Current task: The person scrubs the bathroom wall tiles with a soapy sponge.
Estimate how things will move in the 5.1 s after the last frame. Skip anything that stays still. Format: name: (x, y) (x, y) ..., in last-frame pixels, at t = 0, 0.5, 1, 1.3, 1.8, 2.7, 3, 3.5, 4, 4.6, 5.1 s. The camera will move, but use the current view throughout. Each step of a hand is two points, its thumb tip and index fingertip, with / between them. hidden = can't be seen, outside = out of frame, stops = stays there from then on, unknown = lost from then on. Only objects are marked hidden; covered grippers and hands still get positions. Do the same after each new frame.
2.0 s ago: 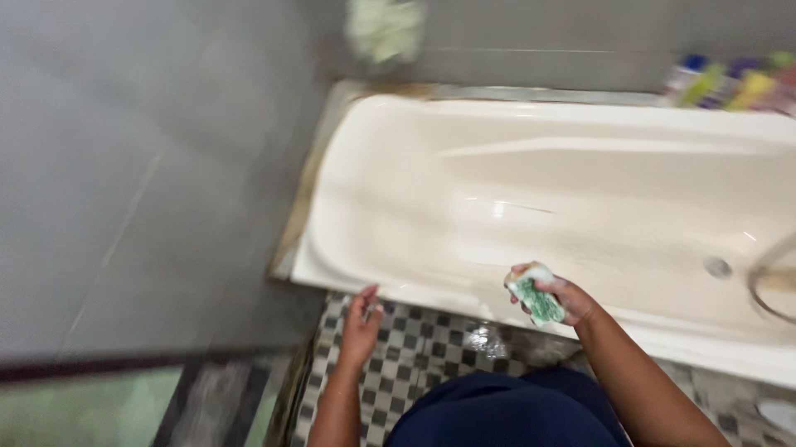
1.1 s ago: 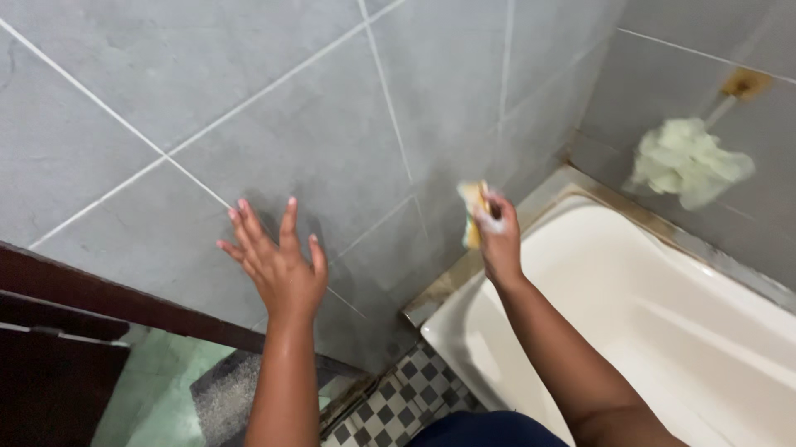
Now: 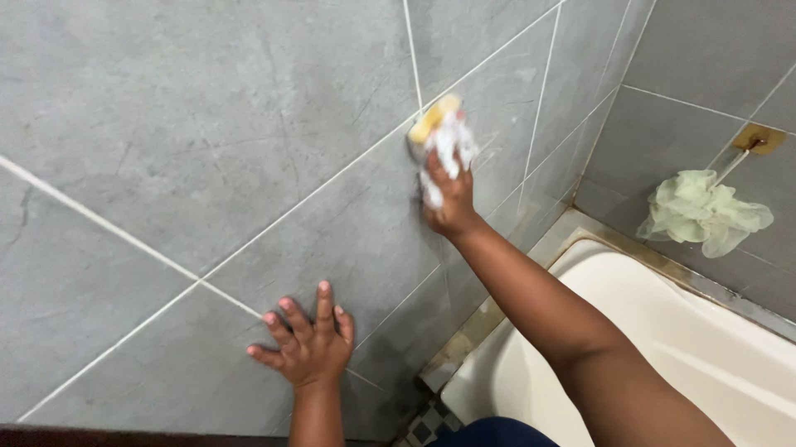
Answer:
soapy yellow and green sponge: (440, 130) (517, 90) (536, 145) (470, 206) (495, 233) (481, 253) (454, 223) (456, 198) (515, 120) (519, 66) (448, 130)
left hand: (333, 308)/(322, 283) (332, 311)/(319, 284) (333, 308)/(322, 281) (336, 311)/(326, 285) (335, 319)/(324, 294) (333, 326)/(320, 299) (333, 326)/(319, 301) (332, 326)/(318, 302) (329, 325)/(316, 301) (321, 319)/(306, 295) (381, 275)/(374, 240)
right hand: (476, 127)/(482, 96) (494, 119)/(510, 91) (516, 153)/(538, 138) (469, 208)/(479, 194) (475, 246)/(486, 222) (465, 256)/(482, 235) (451, 249)/(461, 222) (459, 223)/(459, 196) (490, 160)/(498, 129) (488, 118)/(495, 84) (473, 131)/(477, 107)

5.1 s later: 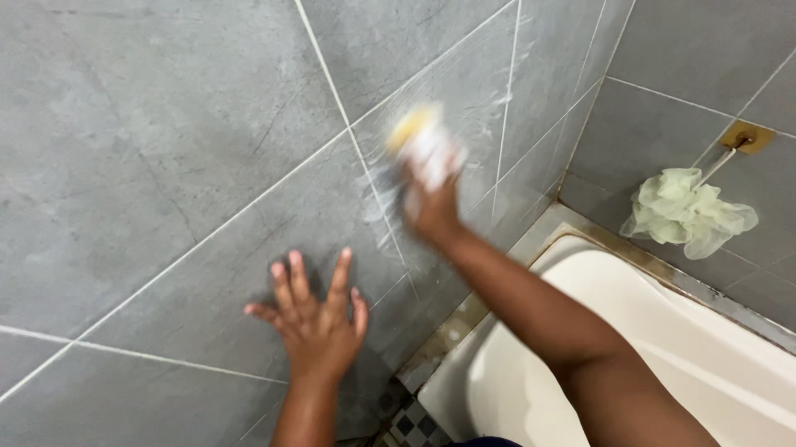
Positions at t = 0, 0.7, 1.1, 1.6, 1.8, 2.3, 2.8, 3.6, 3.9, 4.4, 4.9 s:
soapy yellow and green sponge: (422, 140) (495, 215) (463, 259) (448, 263) (417, 216) (417, 214) (398, 186) (466, 102) (509, 130) (496, 175) (484, 195)
left hand: (350, 290)/(341, 255) (358, 267)/(358, 238) (355, 275)/(360, 240) (353, 279)/(360, 242) stops
right hand: (447, 142)/(450, 117) (474, 230)/(490, 204) (451, 274)/(453, 256) (433, 275)/(445, 248) (411, 258)/(418, 230) (421, 250)/(418, 226) (421, 199)/(412, 175) (450, 155)/(452, 120) (478, 172)/(488, 136) (471, 209)/(485, 177) (464, 226)/(476, 195)

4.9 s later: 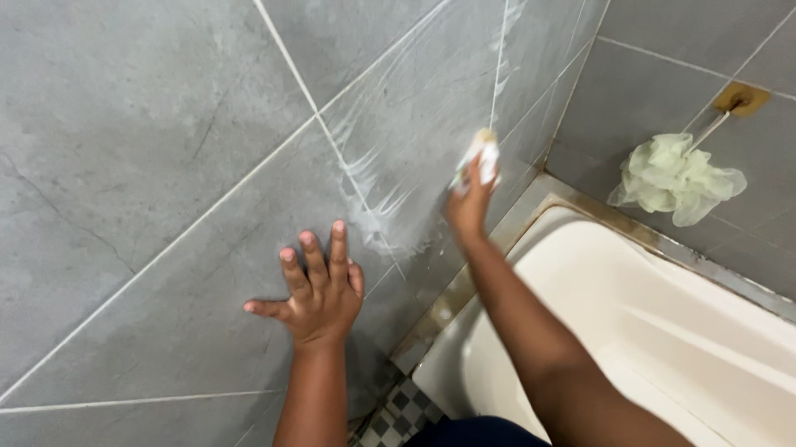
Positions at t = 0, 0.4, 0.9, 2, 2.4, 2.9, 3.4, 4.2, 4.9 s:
soapy yellow and green sponge: (479, 156) (484, 174) (476, 180) (404, 213) (437, 189) (356, 159) (365, 157) (458, 201) (447, 175)
left hand: (335, 259)/(336, 222) (337, 258)/(339, 220) (335, 261)/(340, 221) (330, 261)/(333, 223) (338, 263)/(338, 228) (334, 263)/(332, 228) (335, 262)/(332, 225) (329, 269)/(332, 230) (323, 273)/(330, 234)
right hand: (458, 190)/(471, 156) (466, 204)/(476, 176) (456, 202)/(470, 179) (413, 244)/(409, 219) (421, 227)/(430, 193) (375, 186)/(379, 156) (387, 176)/(401, 146) (443, 226)/(454, 200) (437, 199)/(438, 182)

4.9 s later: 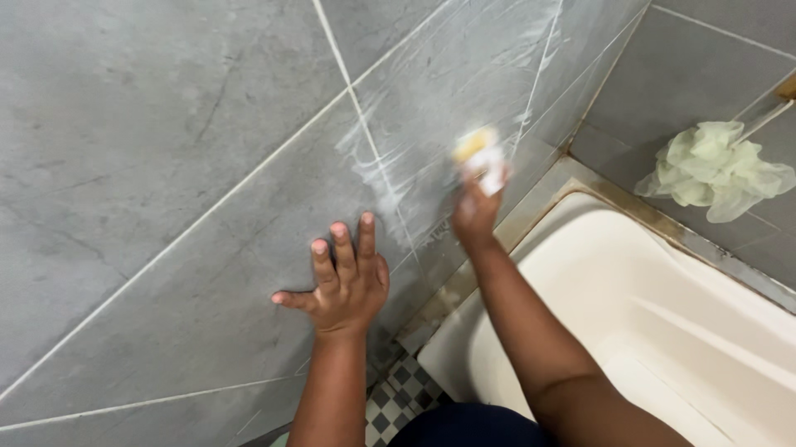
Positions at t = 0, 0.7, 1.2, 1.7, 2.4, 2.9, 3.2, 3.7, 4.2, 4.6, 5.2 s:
soapy yellow and green sponge: (480, 155) (531, 65) (496, 35) (506, 25) (490, 158) (491, 176) (423, 186) (412, 187) (435, 180) (412, 183) (469, 125)
left hand: (350, 255)/(363, 216) (359, 248)/(363, 215) (364, 245)/(364, 211) (365, 241)/(365, 204) (368, 251)/(371, 212) stops
right hand: (467, 181)/(470, 163) (492, 114)/(518, 74) (472, 103)/(484, 50) (482, 90)/(502, 45) (458, 190)/(469, 165) (460, 201)/(483, 170) (422, 240)/(426, 204) (419, 236)/(416, 205) (437, 213)/(439, 190) (420, 225)/(415, 199) (459, 160)/(466, 132)

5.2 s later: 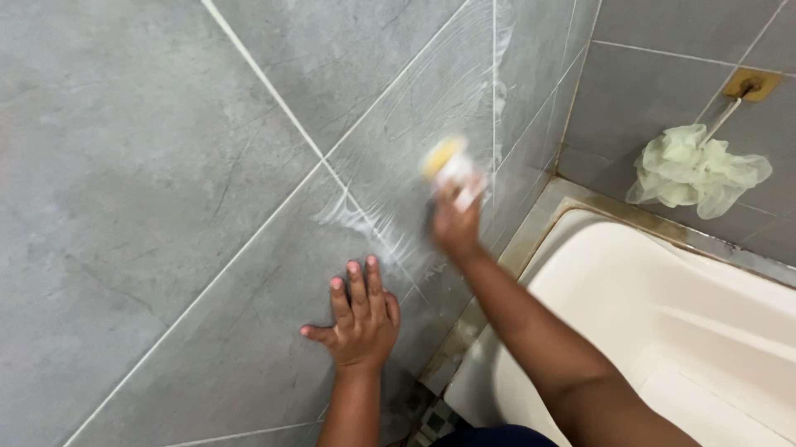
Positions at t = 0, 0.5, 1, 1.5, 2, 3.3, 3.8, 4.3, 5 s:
soapy yellow and green sponge: (449, 166) (466, 115) (478, 69) (496, 11) (478, 79) (422, 254) (433, 271) (429, 271) (489, 159)
left hand: (374, 289)/(366, 255) (370, 288)/(360, 255) (368, 289)/(361, 257) (371, 288)/(361, 254) (371, 290)/(363, 258) (375, 296)/(362, 263) (375, 302)/(363, 270) stops
right hand: (446, 197)/(447, 173) (448, 162)/(448, 135) (454, 122)/(463, 84) (473, 85)/(481, 24) (456, 138)/(463, 99) (431, 277)/(432, 247) (432, 289)/(433, 265) (432, 288)/(429, 264) (465, 196)/(480, 164)

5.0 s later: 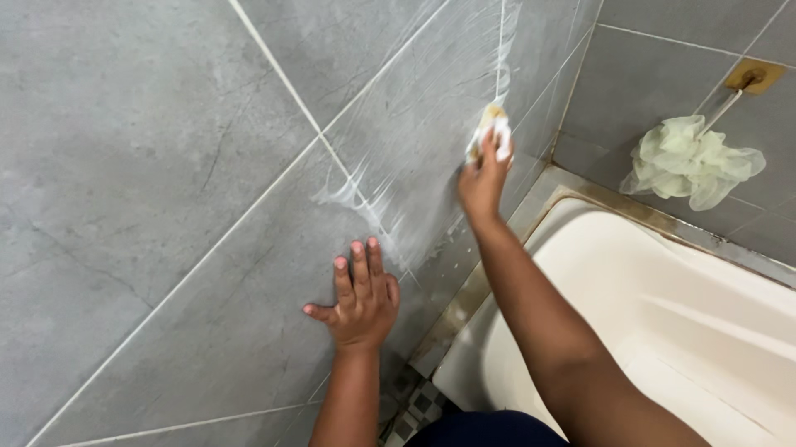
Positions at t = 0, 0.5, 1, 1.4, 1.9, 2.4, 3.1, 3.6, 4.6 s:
soapy yellow and green sponge: (491, 133) (489, 113) (494, 94) (492, 66) (502, 5) (455, 32) (264, 156) (236, 247) (334, 270)
left hand: (373, 274)/(367, 240) (375, 273)/(366, 240) (376, 274)/(365, 242) (373, 272)/(361, 242) (371, 273)/(360, 240) (381, 277)/(376, 240) (223, 380)/(170, 383) (222, 383)/(169, 386) (233, 379)/(182, 380)
right hand: (465, 171)/(482, 138) (461, 158)/(477, 120) (466, 146)/(475, 105) (472, 101)/(483, 60) (478, 69)/(485, 7) (445, 84)/(450, 40) (262, 224)/(247, 207) (255, 277)/(257, 249) (366, 263)/(371, 242)

